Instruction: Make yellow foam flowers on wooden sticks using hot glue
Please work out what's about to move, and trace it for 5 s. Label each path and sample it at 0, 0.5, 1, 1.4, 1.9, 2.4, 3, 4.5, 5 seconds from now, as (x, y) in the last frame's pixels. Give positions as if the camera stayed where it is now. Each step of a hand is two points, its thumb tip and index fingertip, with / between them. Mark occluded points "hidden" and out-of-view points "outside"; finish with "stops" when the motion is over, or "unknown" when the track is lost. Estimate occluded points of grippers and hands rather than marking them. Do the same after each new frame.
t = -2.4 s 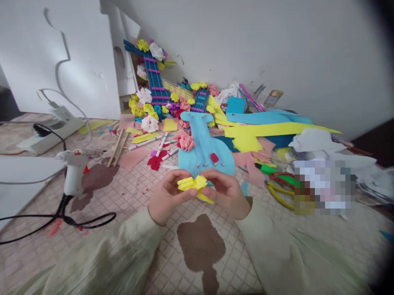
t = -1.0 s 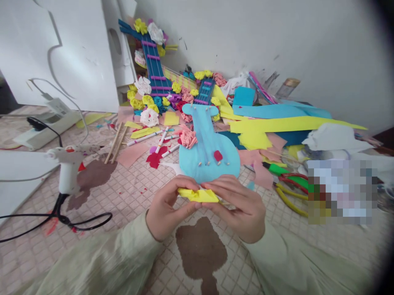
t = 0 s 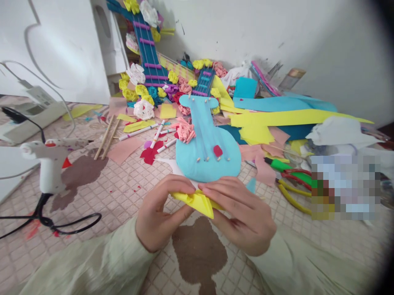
yellow foam flower piece: (198, 202) (200, 214) (204, 208) (201, 200) (199, 194) (198, 189) (184, 169) (195, 196) (195, 196)
thin wooden stick: hidden hidden hidden hidden hidden (230, 202) (222, 200) (198, 190) (198, 191)
left hand: (192, 206)/(195, 194) (200, 215)/(200, 204) (201, 217)/(198, 207) (200, 206)/(195, 200) (199, 203)/(196, 198) (189, 194)/(186, 195) (177, 175)/(171, 175) (193, 192)/(194, 188) (193, 194)/(194, 189)
right hand: (208, 207)/(200, 194) (200, 225)/(205, 217) (209, 208)/(212, 207) (205, 208)/(202, 195) (201, 202)/(199, 189) (213, 185)/(211, 180) (230, 201)/(230, 204) (210, 193)/(199, 188) (211, 193)/(198, 187)

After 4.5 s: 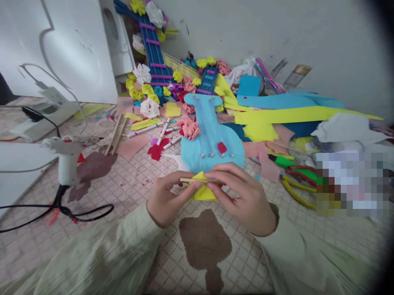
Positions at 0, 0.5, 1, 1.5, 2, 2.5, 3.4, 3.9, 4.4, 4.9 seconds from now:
yellow foam flower piece: (201, 188) (202, 188) (203, 192) (201, 196) (204, 198) (207, 203) (205, 192) (205, 192) (206, 197) (204, 189)
thin wooden stick: (204, 181) (205, 182) (205, 182) (203, 184) (206, 186) (208, 185) (209, 185) (209, 186) (216, 187) (221, 177)
left hand: (199, 184)/(200, 181) (199, 186)/(200, 182) (201, 188)/(202, 182) (200, 184)/(202, 184) (201, 189)/(202, 187) (203, 193)/(208, 189) (200, 192)/(205, 187) (201, 192)/(205, 187) (204, 195)/(210, 191) (199, 187)/(201, 184)
right hand: (216, 184)/(205, 180) (217, 185)/(204, 179) (217, 186)/(203, 185) (213, 189)/(204, 186) (210, 191)/(208, 187) (213, 189)/(209, 186) (215, 186)/(210, 183) (214, 189)/(211, 186) (213, 190)/(213, 191) (226, 181)/(214, 180)

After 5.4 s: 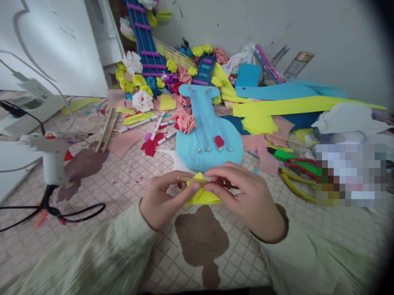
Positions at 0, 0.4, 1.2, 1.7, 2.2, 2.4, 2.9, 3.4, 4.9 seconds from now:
yellow foam flower piece: (201, 192) (203, 195) (201, 194) (204, 198) (200, 199) (200, 199) (201, 199) (202, 193) (194, 179)
thin wooden stick: (204, 182) (205, 183) (207, 184) (207, 187) (201, 188) (200, 188) (201, 188) (206, 183) (199, 174)
left hand: (197, 188)/(200, 183) (198, 189)/(199, 184) (197, 190)/(202, 187) (199, 192)/(203, 192) (200, 189)/(199, 190) (198, 190)/(199, 191) (197, 193)/(199, 190) (199, 193)/(203, 185) (189, 177)/(194, 174)
right hand: (208, 185)/(206, 179) (212, 184)/(207, 182) (210, 187)/(206, 185) (209, 189)/(208, 190) (210, 190)/(201, 191) (208, 190)/(202, 192) (208, 191)/(201, 190) (212, 185)/(207, 183) (199, 175)/(199, 169)

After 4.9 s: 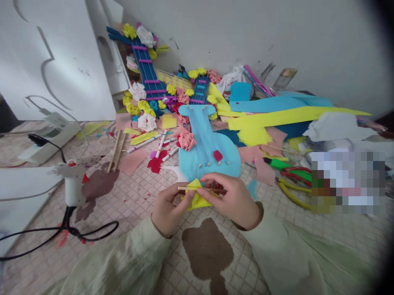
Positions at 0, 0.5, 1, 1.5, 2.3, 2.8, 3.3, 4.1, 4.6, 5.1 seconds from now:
yellow foam flower piece: (197, 195) (196, 194) (194, 190) (194, 190) (196, 187) (192, 193) (193, 193) (194, 188) (195, 187) (195, 194)
white hot glue gun: (73, 179) (73, 179) (73, 179) (73, 179) (73, 179) (73, 179) (73, 179) (73, 179) (64, 184) (94, 257)
left hand: (193, 193)/(197, 190) (196, 194)/(197, 189) (198, 196)/(197, 189) (194, 195)/(194, 185) (194, 194)/(191, 186) (188, 186)/(185, 190) (194, 190)/(190, 187) (196, 192)/(194, 182) (79, 187)/(60, 193) (112, 242)/(113, 223)
right hand: (201, 191)/(201, 185) (201, 192)/(200, 186) (204, 189)/(202, 184) (204, 190)/(201, 184) (207, 187)/(202, 181) (202, 193)/(199, 187) (201, 195)/(199, 195) (204, 191)/(201, 193) (206, 188)/(204, 190) (203, 194)/(202, 192)

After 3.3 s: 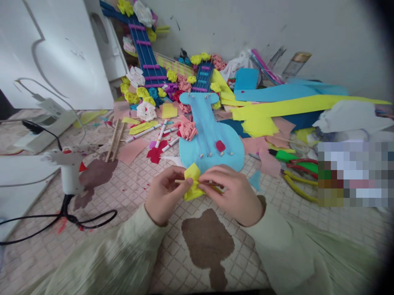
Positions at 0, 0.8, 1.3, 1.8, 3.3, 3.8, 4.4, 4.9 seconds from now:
white hot glue gun: (70, 166) (70, 166) (58, 171) (87, 246) (169, 246) (169, 248) (164, 248) (160, 247)
left hand: (194, 179)/(190, 177) (196, 182)/(195, 172) (74, 174)/(55, 181) (107, 230)/(108, 210) (156, 228)/(158, 229) (155, 227)/(158, 233) (156, 229)/(154, 233) (149, 227)/(150, 232)
right hand: (202, 184)/(200, 185) (205, 181)/(202, 183) (207, 178)/(205, 180) (204, 183)/(203, 182) (205, 188)/(202, 188) stops

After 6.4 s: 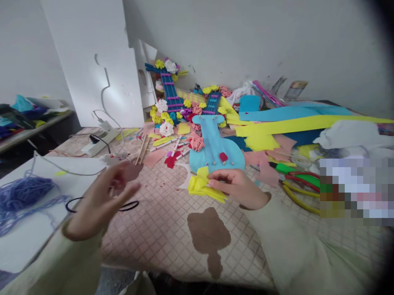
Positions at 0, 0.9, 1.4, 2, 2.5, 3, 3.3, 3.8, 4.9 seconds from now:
yellow foam flower piece: (202, 184) (201, 176) (199, 175) (199, 175) (199, 174) (197, 173) (197, 174) (194, 172) (193, 169)
right hand: (209, 182)/(207, 184) (210, 178)/(209, 180) (208, 181)/(208, 179) (208, 182)/(213, 186) (212, 182)/(208, 185) (211, 182)/(207, 185) (211, 180)/(206, 185) (209, 181)/(203, 178) (212, 179)/(214, 184)

